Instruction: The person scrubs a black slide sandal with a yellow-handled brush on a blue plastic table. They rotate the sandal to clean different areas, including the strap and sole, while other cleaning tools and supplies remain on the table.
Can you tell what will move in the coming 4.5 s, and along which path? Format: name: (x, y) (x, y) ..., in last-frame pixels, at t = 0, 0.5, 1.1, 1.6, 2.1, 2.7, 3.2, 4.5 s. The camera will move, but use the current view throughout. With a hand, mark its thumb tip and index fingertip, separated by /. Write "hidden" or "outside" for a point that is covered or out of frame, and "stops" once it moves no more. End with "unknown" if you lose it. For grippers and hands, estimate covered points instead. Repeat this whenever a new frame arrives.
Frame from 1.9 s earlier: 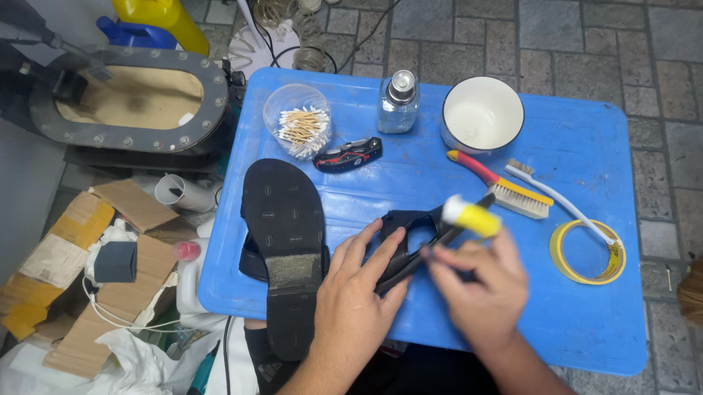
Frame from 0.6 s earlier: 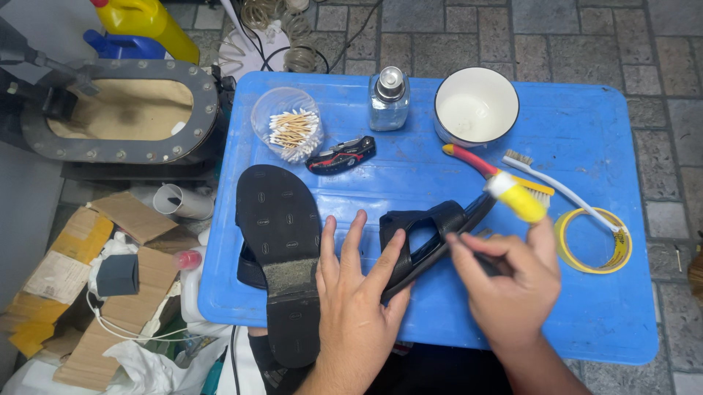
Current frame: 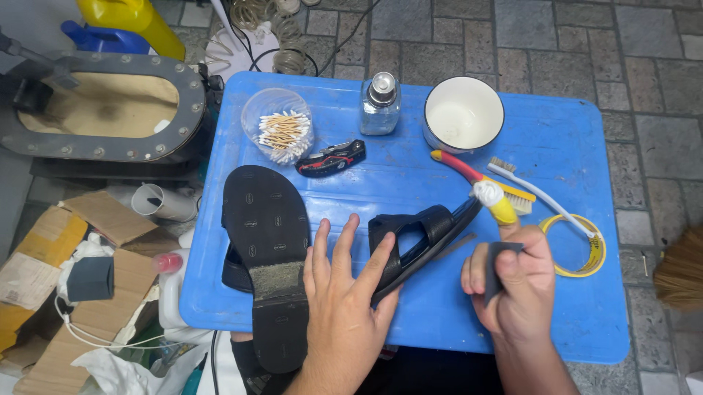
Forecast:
black slide sandal: (415, 250) (432, 267) (437, 304) (436, 305) (442, 304) (443, 301) (440, 297) (438, 296)
dark gray sandpaper piece: (499, 267) (494, 282) (498, 295) (482, 317) (510, 316) (502, 325) (509, 320) (503, 325)
left hand: (397, 290)/(391, 239) (413, 305)/(413, 252) (423, 336)/(431, 308) (429, 335)/(433, 308) (427, 345)/(433, 306) (429, 342)/(434, 306) (427, 344)/(434, 301) (429, 335)/(433, 299)
right hand: (507, 259)/(505, 250) (490, 267)/(503, 266) (476, 288)/(490, 285) (459, 305)/(469, 294) (471, 299)/(480, 295) (471, 308)/(480, 307) (467, 306)/(478, 301) (469, 299)/(483, 298)

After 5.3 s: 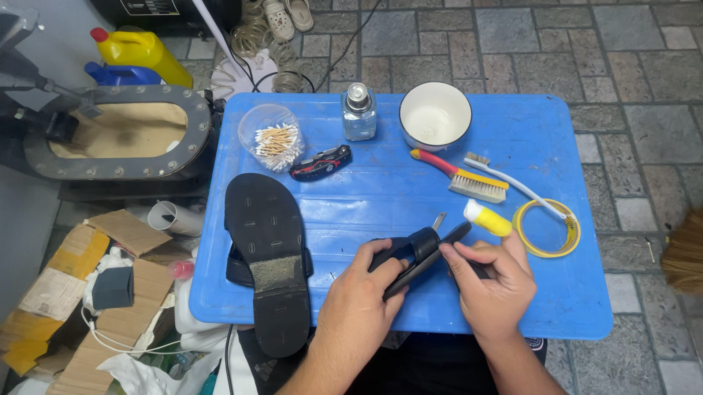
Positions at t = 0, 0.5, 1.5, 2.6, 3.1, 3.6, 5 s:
dark gray sandpaper piece: (475, 269) (456, 284) (543, 276) (446, 292) (465, 275) (459, 280) (452, 286)
left hand: (403, 296)/(402, 269) (407, 293)/(404, 266) (415, 288)/(414, 259) (416, 282)/(410, 260) (412, 284)/(403, 261) stops
right hand: (436, 258)/(448, 259) (423, 267)/(436, 258) (567, 254)/(545, 251) (422, 267)/(440, 260) (425, 263)/(440, 258) (425, 260)/(436, 257) (421, 268)/(431, 265)

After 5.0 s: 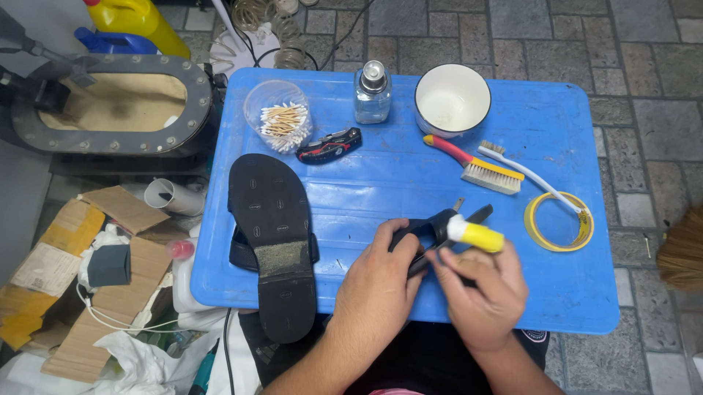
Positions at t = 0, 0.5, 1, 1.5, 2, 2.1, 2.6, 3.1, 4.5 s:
dark gray sandpaper piece: (465, 279) (455, 285) (455, 288) (499, 262) (471, 254) (473, 253) (435, 282) (470, 264) (439, 279)
left hand: (421, 275)/(412, 251) (423, 275)/(412, 250) (424, 269)/(413, 254) (428, 278)/(416, 257) (435, 267)/(421, 238) (430, 279)/(425, 230) (399, 282)/(387, 269) (401, 294)/(396, 231) (399, 279)/(405, 241)
right hand: (432, 259)/(444, 257) (431, 261)/(444, 253) (432, 257)/(444, 254) (491, 249)/(503, 247) (446, 245)/(455, 236) (441, 242)/(451, 234) (418, 266)/(429, 262) (435, 252)/(444, 246) (427, 259)/(429, 251)

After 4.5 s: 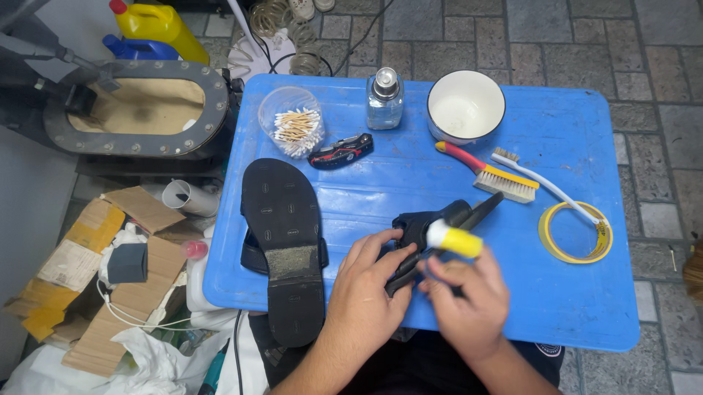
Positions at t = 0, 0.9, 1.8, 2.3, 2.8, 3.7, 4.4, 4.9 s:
black slide sandal: (425, 244) (432, 243) (432, 239) (432, 240) (428, 242) (444, 247) (455, 245) (451, 242)
dark gray sandpaper piece: (448, 285) (505, 272) (485, 248) (479, 248) (485, 246) (508, 262) (519, 257) (514, 260)
left hand: (407, 284)/(413, 246) (411, 285)/(413, 248) (423, 276)/(431, 211) (423, 277)/(427, 209) (422, 278)/(424, 212) (428, 298)/(443, 231) (451, 287)/(473, 221) (444, 287)/(466, 222)
right hand: (436, 264)/(438, 257) (472, 254)/(485, 251) (465, 251)/(474, 229) (454, 261)/(456, 241) (458, 255)/(464, 232) (488, 265)/(488, 250) (492, 263)/(499, 248) (479, 262)/(483, 250)

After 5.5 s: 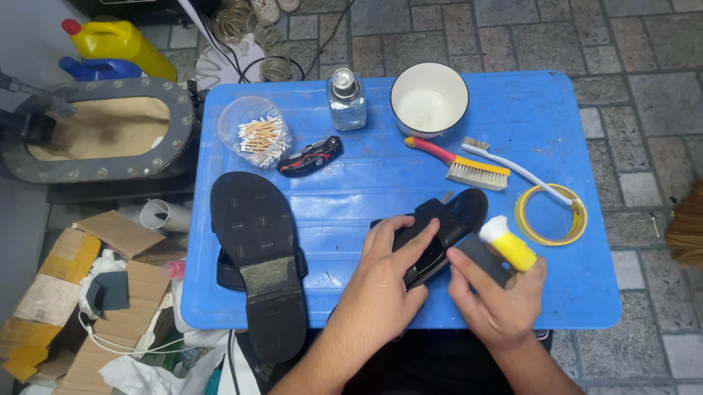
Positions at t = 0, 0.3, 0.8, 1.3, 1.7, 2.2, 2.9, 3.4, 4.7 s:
black slide sandal: (424, 246) (426, 244) (424, 248) (410, 255) stops
dark gray sandpaper piece: (481, 260) (490, 251) (477, 264) (516, 246) (467, 247) (499, 244) (481, 238) (475, 251) (473, 246)
left hand: (418, 291)/(437, 224) (418, 291)/(438, 223) (416, 292)/(437, 223) (395, 303)/(407, 231) (411, 288)/(412, 227) (412, 290)/(410, 229) (412, 291)/(420, 228) stops
right hand: (450, 269)/(450, 257) (459, 261)/(460, 250) (453, 268)/(456, 258) (531, 236)/(527, 217) (477, 245)/(476, 232) (516, 242)/(503, 223) (453, 256)/(455, 234) (454, 259)/(450, 240) (454, 258)/(448, 242)

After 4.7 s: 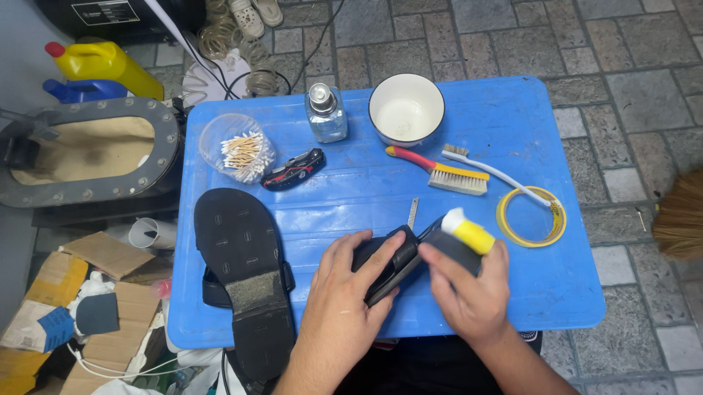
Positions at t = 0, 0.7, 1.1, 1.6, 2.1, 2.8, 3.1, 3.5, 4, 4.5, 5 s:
dark gray sandpaper piece: (451, 249) (472, 235) (464, 247) (463, 249) (457, 239) (475, 221) (457, 219) (466, 224) (500, 246) (524, 262) (512, 249)
right hand: (435, 262)/(427, 246) (443, 251)/(442, 233) (436, 258)/(437, 239) (435, 258)/(435, 242) (441, 250)/(439, 231) (460, 231)/(459, 214) (449, 238)/(448, 220) (450, 239)/(447, 217) (513, 247)/(511, 228) (533, 259)/(530, 253) (521, 251)/(518, 234)

